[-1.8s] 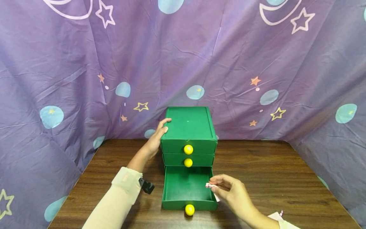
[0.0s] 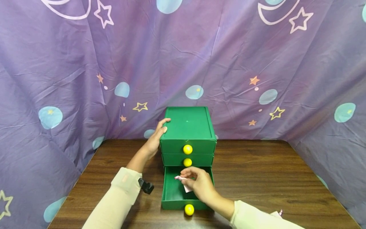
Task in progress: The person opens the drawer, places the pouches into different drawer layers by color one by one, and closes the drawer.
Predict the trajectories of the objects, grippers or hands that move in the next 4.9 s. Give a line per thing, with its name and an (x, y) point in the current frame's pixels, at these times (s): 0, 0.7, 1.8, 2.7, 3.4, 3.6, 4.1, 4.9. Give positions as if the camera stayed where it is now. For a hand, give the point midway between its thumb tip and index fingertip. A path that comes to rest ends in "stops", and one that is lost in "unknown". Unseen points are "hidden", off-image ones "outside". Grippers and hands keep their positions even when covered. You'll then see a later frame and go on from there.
pink drawstring pouch: (186, 184) (183, 193) stops
right hand: (187, 176) (186, 176) (187, 176) (193, 176) (204, 177) (207, 176) (217, 176) (238, 183)

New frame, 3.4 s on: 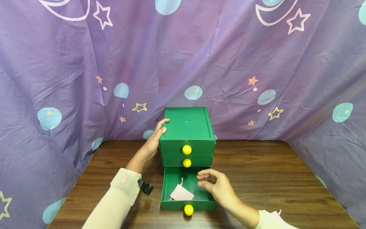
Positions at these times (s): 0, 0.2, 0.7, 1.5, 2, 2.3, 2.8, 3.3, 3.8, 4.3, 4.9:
pink drawstring pouch: (273, 217) (273, 217) (273, 217) (273, 217) (273, 217) (273, 217) (273, 217) (272, 220) (271, 222) (270, 223) (265, 219)
right hand: (203, 177) (206, 177) (216, 177) (237, 183) (250, 191) (258, 198) (267, 205) (266, 209) (265, 212) (265, 210) (259, 202)

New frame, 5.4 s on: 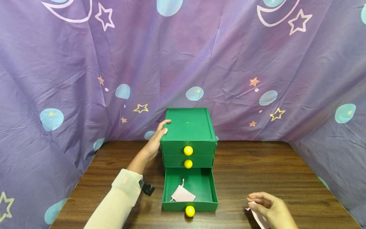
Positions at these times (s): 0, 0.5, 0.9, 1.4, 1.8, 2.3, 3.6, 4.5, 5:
pink drawstring pouch: (259, 216) (247, 210) (235, 204) (224, 200) (216, 196) (205, 192) (196, 194) stops
right hand: (252, 198) (240, 192) (229, 188) (219, 184) (212, 181) (202, 178) (198, 177) (198, 187) (195, 198)

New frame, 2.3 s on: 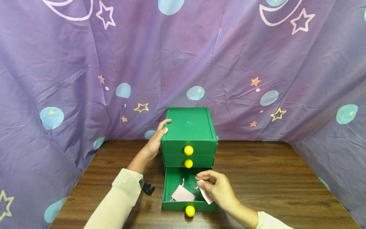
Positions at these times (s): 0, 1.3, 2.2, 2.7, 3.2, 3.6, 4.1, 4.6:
pink drawstring pouch: (206, 192) (197, 194) (195, 190) stops
right hand: (202, 178) (198, 177) (198, 187) (195, 198) (199, 204) (199, 208) (195, 209) (191, 209)

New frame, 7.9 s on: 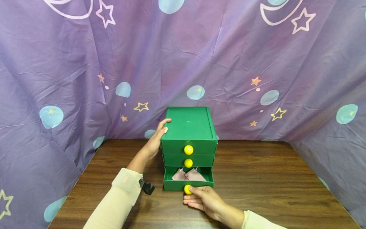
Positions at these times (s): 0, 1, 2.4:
green drawer with yellow knob: (188, 179) (188, 173) (188, 171)
right hand: (192, 187) (192, 176) (199, 174)

